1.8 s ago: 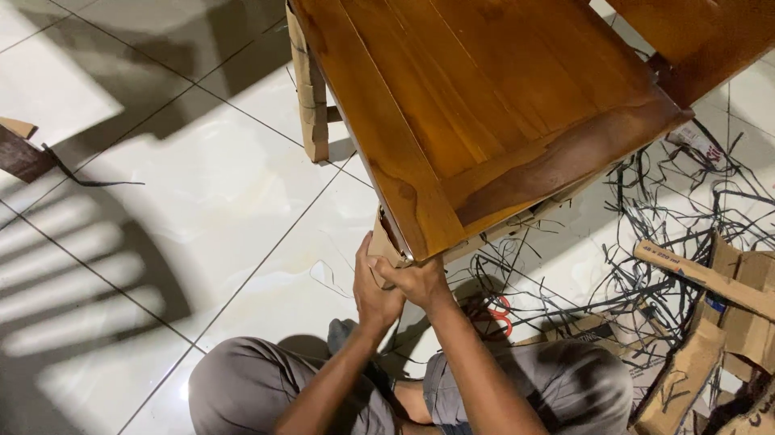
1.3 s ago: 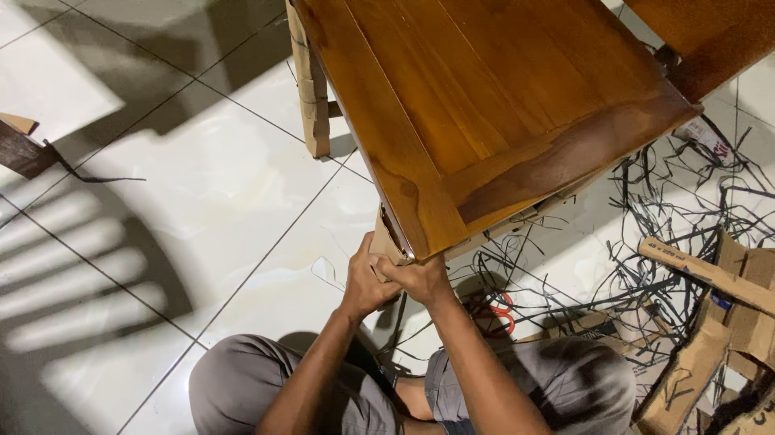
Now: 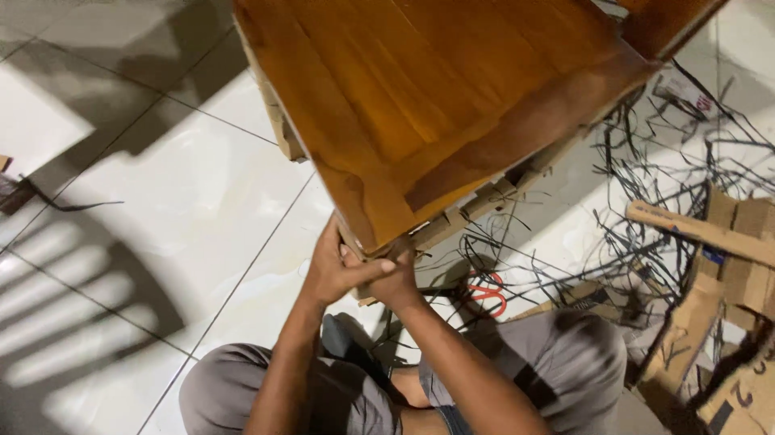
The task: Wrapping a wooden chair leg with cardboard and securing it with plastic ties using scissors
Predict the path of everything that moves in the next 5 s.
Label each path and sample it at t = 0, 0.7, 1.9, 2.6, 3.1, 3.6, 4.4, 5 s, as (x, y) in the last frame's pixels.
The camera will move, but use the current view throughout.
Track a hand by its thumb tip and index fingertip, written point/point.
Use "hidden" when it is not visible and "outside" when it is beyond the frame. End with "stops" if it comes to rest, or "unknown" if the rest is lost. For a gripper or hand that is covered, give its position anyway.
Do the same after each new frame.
folded cardboard leg wrap: (356, 260) (376, 267) (376, 268) (379, 267) (386, 263) (383, 265) (380, 266) (371, 273)
left hand: (396, 270)/(371, 213) (375, 259)/(362, 231) (384, 258)/(364, 218) (379, 257)/(363, 235) (368, 263)/(359, 236) (382, 263)/(371, 238) (389, 254)/(371, 223) (385, 254)/(369, 223)
right hand: (345, 251)/(371, 217) (451, 308)/(447, 294) (538, 250)/(531, 251) (448, 313)/(450, 319) (487, 276)/(489, 276) (478, 272)/(479, 271) (389, 334)/(388, 319) (532, 293)/(528, 289)

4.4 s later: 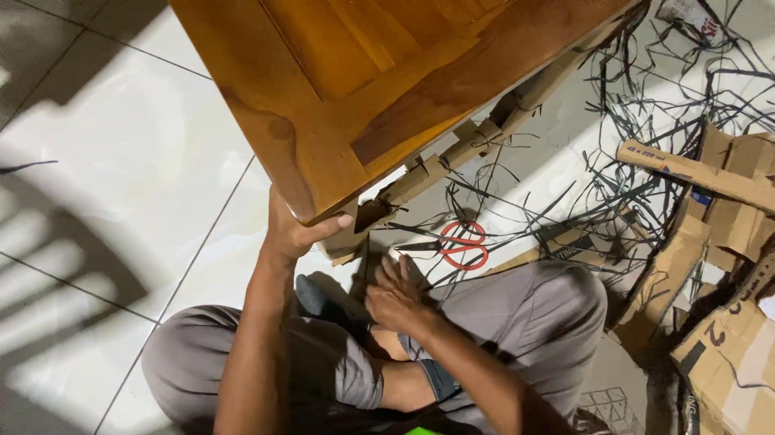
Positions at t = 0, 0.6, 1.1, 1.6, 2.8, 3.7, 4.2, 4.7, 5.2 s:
black plastic tie: hidden (487, 254) (679, 249) (418, 196) (278, 162) (312, 241) (321, 258) (317, 263) (305, 255)
folded cardboard leg wrap: (339, 236) (330, 243) (322, 240) (311, 229) (316, 218) (291, 222) stops
left hand: (351, 220)/(327, 184) (348, 220)/(327, 184) (351, 217)/(331, 179) (353, 219)/(333, 176) (291, 173)/(337, 170) (265, 249)/(301, 220) (304, 258)/(322, 239) (296, 265)/(316, 251) (302, 276)/(320, 261)
right hand: (364, 297)/(364, 281) (513, 252)/(510, 248) (652, 263)/(646, 248) (432, 211)/(427, 211) (407, 173)/(396, 170) (362, 231)/(354, 219) (331, 300)/(322, 274) (332, 315)/(320, 300) (295, 244)/(304, 273)

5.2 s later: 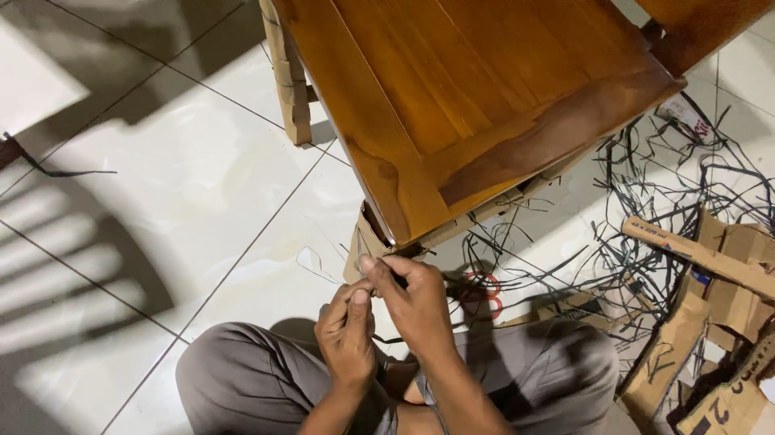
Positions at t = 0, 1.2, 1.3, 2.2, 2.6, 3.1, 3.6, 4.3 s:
black plastic tie: (367, 273) (389, 274) (390, 274) (384, 269) (384, 265) (381, 265) (387, 266) (378, 271)
left hand: (361, 292)/(376, 282) (374, 263)/(378, 283) (383, 264)/(385, 278) (374, 270)/(381, 284) (379, 274)/(383, 285) (379, 275)/(380, 283) (380, 273)/(382, 283) (354, 222)/(344, 259)
right hand: (365, 261)/(365, 289) (402, 297)/(407, 319) (403, 301)/(406, 320) (397, 262)/(404, 265) (397, 269)/(404, 268) (387, 270)/(394, 269) (401, 268)/(394, 277) (433, 234)/(433, 251)

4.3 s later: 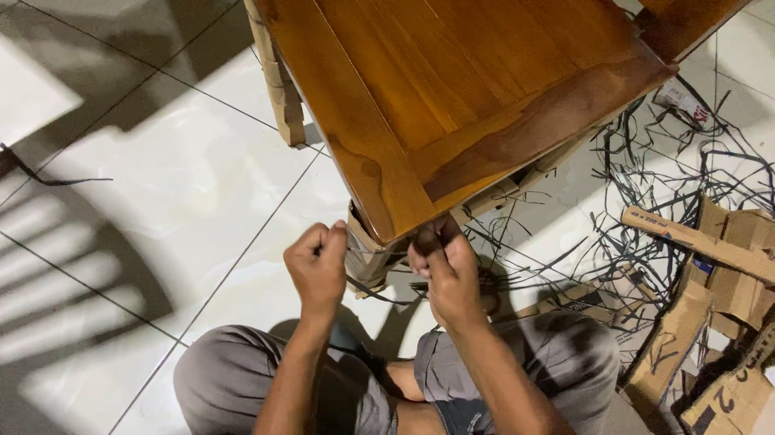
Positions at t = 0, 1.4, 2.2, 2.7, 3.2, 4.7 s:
black plastic tie: (369, 272) (371, 267) (367, 255) (362, 259) (374, 263) (375, 261)
left hand: (344, 224)/(335, 262) (272, 220)/(298, 243) (310, 218)/(319, 246) (305, 183)/(310, 216) (364, 261)/(355, 262) (380, 286)/(376, 271)
right hand: (422, 234)/(423, 250) (400, 265)/(391, 274) (418, 253)/(432, 272) (417, 263)/(407, 278) (422, 249)/(424, 270) (376, 271)/(382, 266)

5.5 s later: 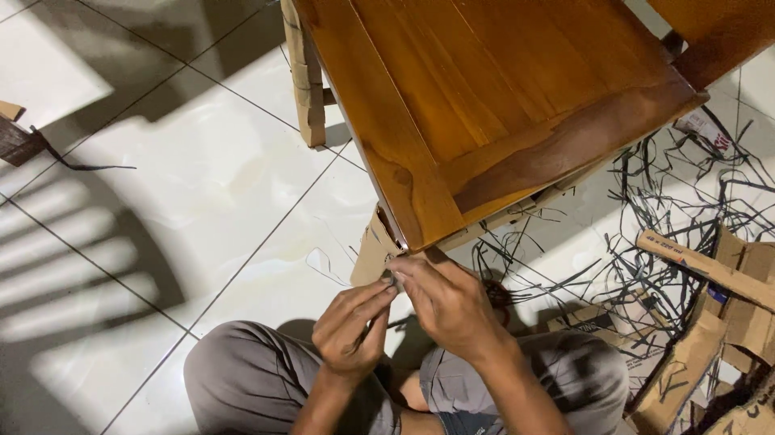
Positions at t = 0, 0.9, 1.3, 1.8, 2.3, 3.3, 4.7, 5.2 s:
red-handled scissors: (499, 304) (499, 304) (499, 304) (499, 304) (499, 304) (499, 304) (499, 304) (480, 303)
black plastic tie: (394, 277) (389, 260) (383, 251) (387, 255) (388, 255) (401, 269) (432, 309) (404, 306)
left hand: (387, 295)/(393, 292) (382, 265)/(381, 261) (381, 265)/(380, 261) (384, 272)/(379, 259) (378, 269)/(379, 263) (374, 251)/(375, 245) (418, 293)/(425, 300) (457, 315)/(456, 314)
right hand: (407, 281)/(389, 263) (397, 266)/(394, 267) (394, 265)/(387, 264) (394, 273)/(394, 263) (394, 268)/(396, 263) (425, 298)/(425, 293) (444, 324)/(434, 319) (499, 306)/(493, 309)

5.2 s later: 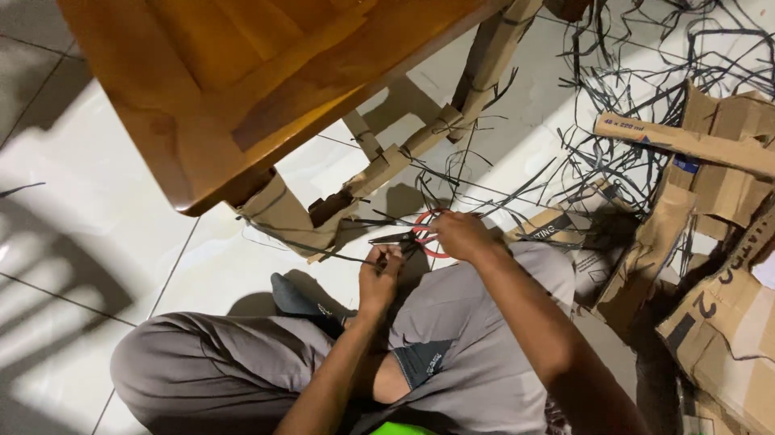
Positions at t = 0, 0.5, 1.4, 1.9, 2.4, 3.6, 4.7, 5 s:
red-handled scissors: (421, 236) (419, 231) (426, 235) (424, 264) (426, 258) (280, 280) (272, 275) (283, 275)
black plastic tie: (344, 256) (352, 259) (343, 272) (341, 277) (335, 285) (241, 244) stops
left hand: (399, 253)/(400, 252) (418, 268)/(412, 258) (396, 268)/(394, 260) (384, 276)/(380, 264) (390, 289)/(365, 259) (228, 251)/(233, 245) stops
right hand: (443, 234)/(439, 237) (435, 229)/(430, 221) (420, 240)/(425, 245) (404, 262)/(419, 286) (402, 278)/(409, 259) (292, 299)/(293, 278) (274, 291)/(281, 273) (285, 295)/(296, 277)

